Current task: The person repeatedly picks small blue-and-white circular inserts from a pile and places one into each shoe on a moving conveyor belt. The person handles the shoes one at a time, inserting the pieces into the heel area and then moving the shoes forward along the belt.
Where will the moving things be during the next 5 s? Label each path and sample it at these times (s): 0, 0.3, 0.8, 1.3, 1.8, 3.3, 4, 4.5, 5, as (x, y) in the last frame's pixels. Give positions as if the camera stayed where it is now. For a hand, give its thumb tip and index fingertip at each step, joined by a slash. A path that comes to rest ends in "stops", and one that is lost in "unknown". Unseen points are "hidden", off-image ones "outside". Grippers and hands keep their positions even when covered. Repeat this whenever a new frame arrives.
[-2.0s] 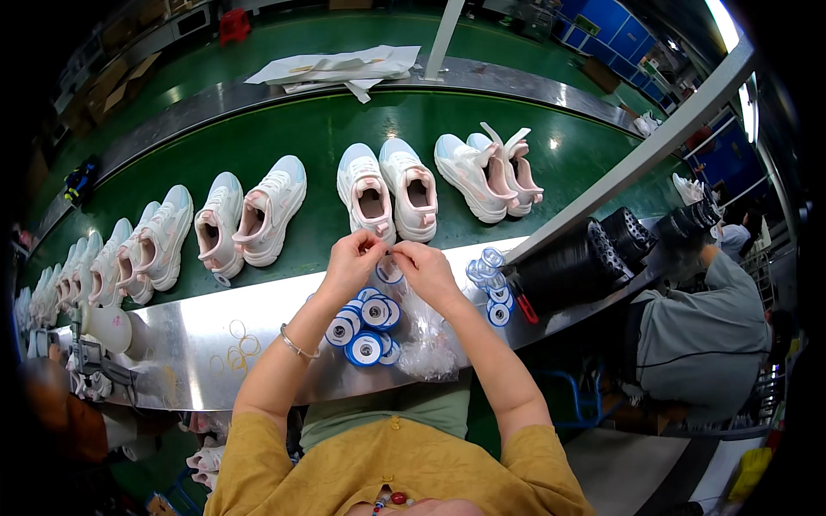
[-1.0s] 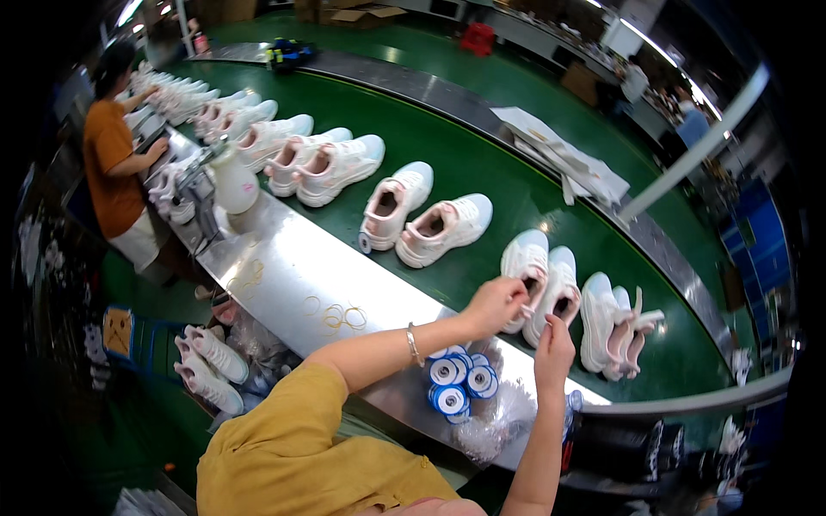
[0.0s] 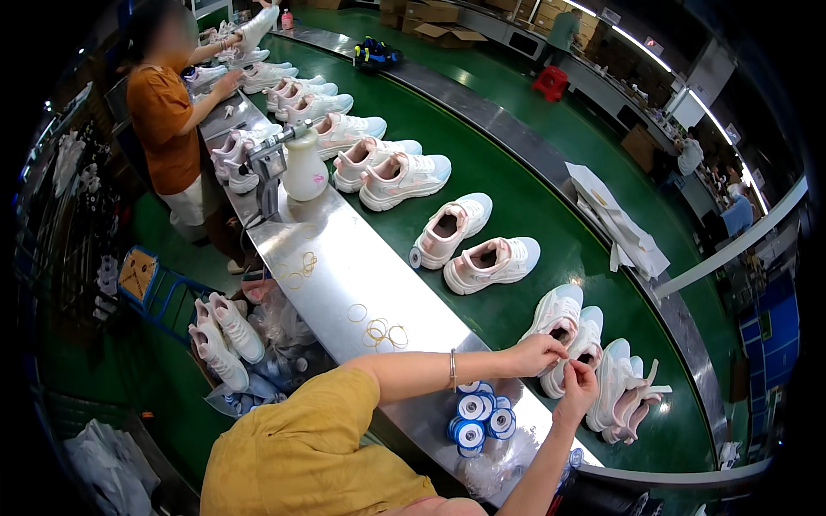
left hand: (558, 360)/(564, 358) (551, 366)/(564, 356) (547, 369)/(560, 356) (547, 356)/(561, 342) (554, 353)/(561, 344) (434, 484)/(441, 477) (392, 438)/(396, 435) (387, 429)/(391, 425) (396, 424)/(400, 420)
right hand: (568, 365)/(571, 362) (562, 364)/(571, 359) (550, 368)/(559, 364) (550, 361)/(555, 362) (557, 365)/(559, 366) unknown

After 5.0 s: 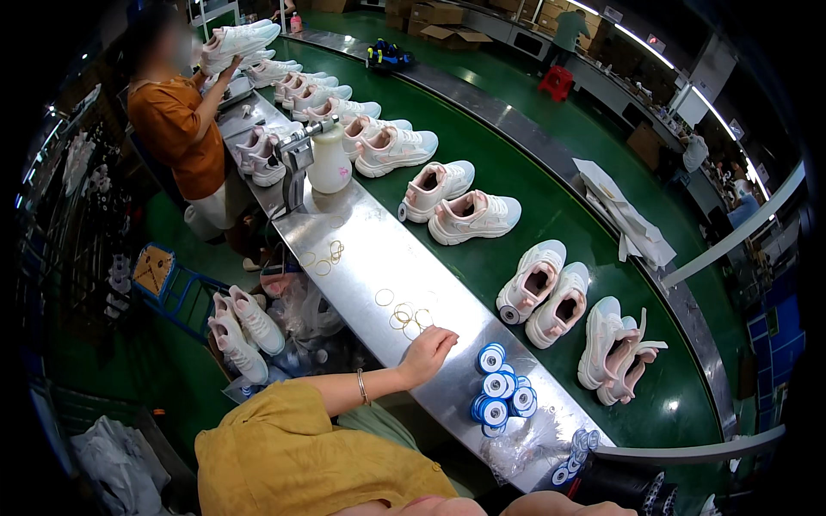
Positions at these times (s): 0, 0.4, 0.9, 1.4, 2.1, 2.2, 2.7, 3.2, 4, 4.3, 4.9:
left hand: (452, 340)/(453, 338) (449, 337)/(450, 335) (448, 342)/(450, 339) (466, 381)/(474, 376) (461, 375)/(472, 377) (461, 376)/(473, 376) (463, 372)/(472, 370) (464, 367)/(467, 365) (465, 368)/(464, 366) (464, 368)/(460, 366) (463, 366)/(472, 358)

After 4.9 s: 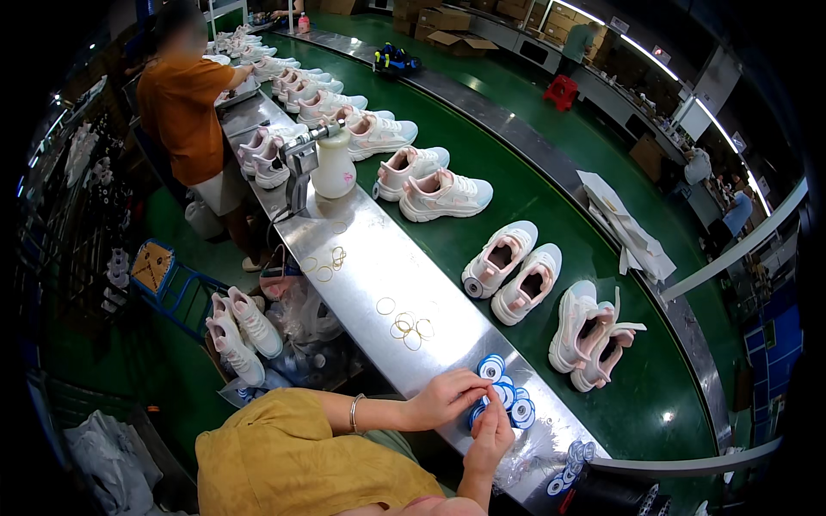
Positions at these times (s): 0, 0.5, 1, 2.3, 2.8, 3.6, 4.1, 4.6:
left hand: (479, 391)/(488, 383) (477, 392)/(483, 388) (472, 388)/(477, 388) (467, 387)/(466, 384) (470, 395)/(478, 394) (543, 339)/(550, 336) (568, 364)/(573, 359) (581, 371)/(584, 369)
right hand: (492, 405)/(488, 388) (485, 405)/(484, 387) (479, 405)/(480, 388) (480, 405)/(475, 389) (496, 406)/(473, 397) (559, 346)/(552, 338) (576, 366)/(572, 362) (590, 376)/(583, 375)

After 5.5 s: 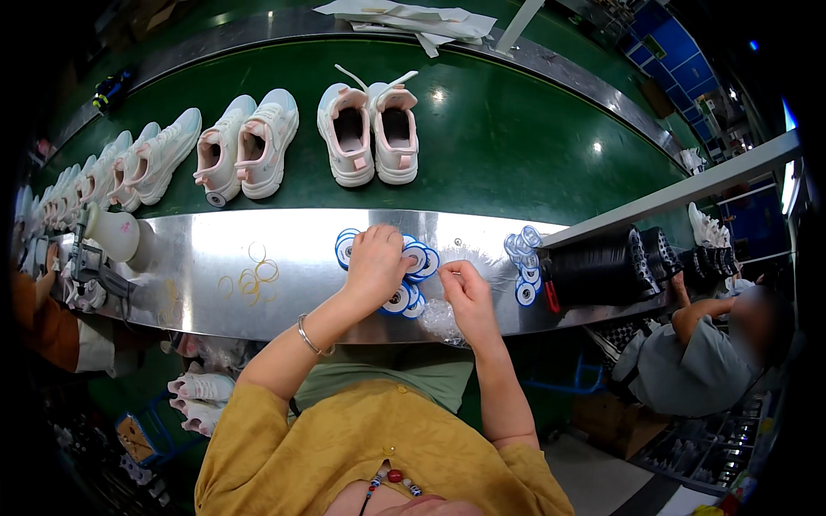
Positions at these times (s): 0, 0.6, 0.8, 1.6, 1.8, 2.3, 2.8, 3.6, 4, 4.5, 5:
round blue-and-white tag: hidden (374, 257) (350, 257) (258, 227) (262, 207) hidden hidden hidden hidden hidden hidden
left hand: (411, 260)/(400, 248) (369, 256)/(372, 231) (347, 256)/(342, 224) (266, 210)/(272, 209) (263, 183)/(266, 183) (256, 135)/(258, 135) (244, 127)/(248, 129) (203, 121)/(207, 122) (170, 141)/(176, 138) (168, 165)/(172, 156) (183, 164)/(186, 155)
right hand: (442, 274)/(440, 274) (387, 260)/(393, 260) (362, 257)/(368, 260) (261, 210)/(264, 206) (270, 184)/(272, 182) (277, 136)/(281, 141) (255, 128)/(258, 127) (202, 109)/(202, 108) (182, 132)/(183, 129) (171, 155)/(172, 150) (186, 161)/(186, 153)

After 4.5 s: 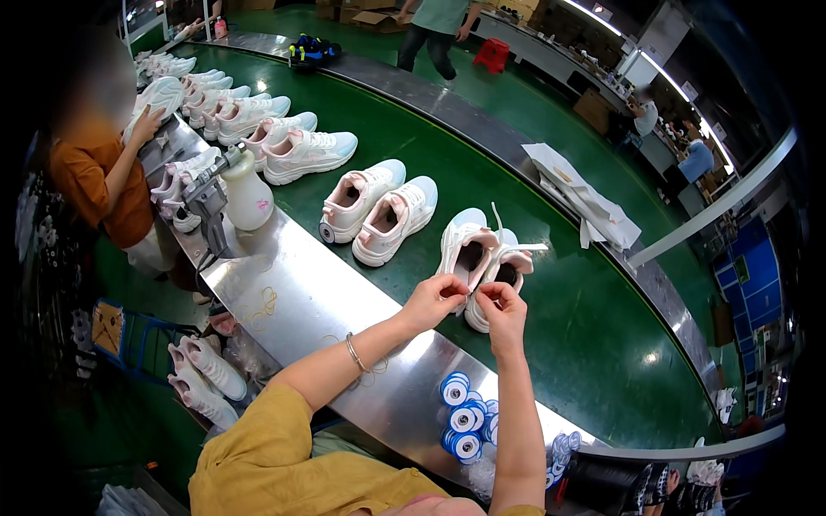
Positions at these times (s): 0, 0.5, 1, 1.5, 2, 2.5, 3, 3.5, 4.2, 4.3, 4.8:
white and pink sneaker (left foot): (465, 254) (465, 254) (465, 254) (465, 254) (579, 303) (657, 361) (656, 371) (653, 365) (658, 387) stops
white and pink sneaker (right foot): (502, 273) (502, 273) (502, 273) (502, 273) (587, 316) (660, 370) (663, 379) stops
round blue-and-white tag: hidden hidden hidden hidden (553, 329) (633, 388) (611, 386) stops
left hand: (462, 298)/(469, 290) (478, 312)/(483, 302) (467, 321)/(475, 308) (503, 310)/(505, 302) (550, 322)/(558, 315) (629, 385)/(635, 371) (641, 352)/(645, 353) (622, 362)/(624, 341) (626, 388)/(638, 372) (627, 390)/(640, 375) (625, 396)/(640, 382)
right hand: (477, 295)/(480, 289) (484, 312)/(487, 304) (471, 325)/(475, 314) (509, 312)/(510, 306) (576, 342)/(578, 328) (651, 384)/(655, 376) (644, 367)/(654, 356) (640, 361)/(644, 351) (658, 394)/(660, 390) (658, 393)/(659, 391) (642, 396)/(644, 389)

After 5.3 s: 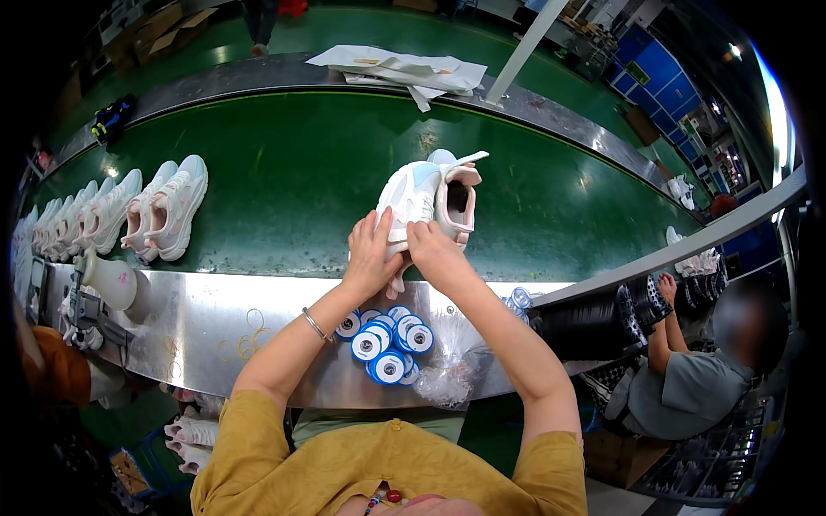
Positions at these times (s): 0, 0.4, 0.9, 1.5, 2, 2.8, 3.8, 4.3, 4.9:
white and pink sneaker (left foot): (408, 215) (394, 211) (353, 204) stops
white and pink sneaker (right foot): (454, 199) (456, 191) (438, 210) (428, 204) (430, 206) (437, 218) (439, 223) (415, 214) (372, 317)
left hand: (396, 253)/(390, 210) (373, 233)/(378, 205) (387, 205)/(390, 180) (432, 243)/(423, 235) (428, 241)/(417, 237) (428, 223)/(432, 207) (399, 252)/(411, 233) (380, 240)/(389, 223) (375, 317)/(376, 308)
right hand: (420, 250)/(413, 227) (439, 226)/(436, 206) (454, 212)/(458, 201) (426, 179)/(421, 178) (428, 184)/(423, 185) (477, 209)/(472, 204) (452, 238)/(451, 233) (418, 240)/(422, 239) (449, 442)/(449, 442)

